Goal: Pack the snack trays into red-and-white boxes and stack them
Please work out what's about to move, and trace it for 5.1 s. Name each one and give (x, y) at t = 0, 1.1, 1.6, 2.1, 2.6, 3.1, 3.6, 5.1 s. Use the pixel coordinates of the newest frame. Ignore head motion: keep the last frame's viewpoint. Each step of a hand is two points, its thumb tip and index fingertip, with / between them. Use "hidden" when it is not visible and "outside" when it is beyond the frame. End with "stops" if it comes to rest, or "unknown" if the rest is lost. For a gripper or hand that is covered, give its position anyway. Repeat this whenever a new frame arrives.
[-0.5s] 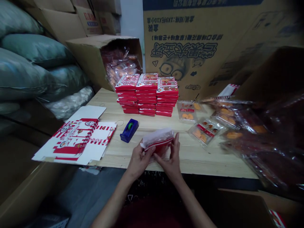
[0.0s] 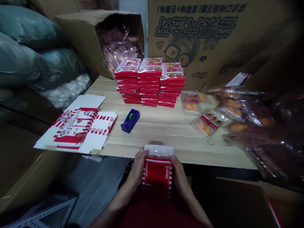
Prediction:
left hand: (149, 150)/(151, 149) (154, 156)/(154, 154) (152, 159)/(156, 153) (151, 158)/(155, 157) (154, 159)/(159, 154) (155, 154)/(160, 153) (154, 157)/(159, 157) (157, 162)/(159, 157)
right hand: (171, 156)/(165, 151) (168, 155)/(165, 154) (170, 158)/(168, 156) (174, 160)/(166, 160) (166, 160)/(162, 155) (163, 156)/(160, 153) (164, 160)/(158, 157) (167, 165)/(164, 160)

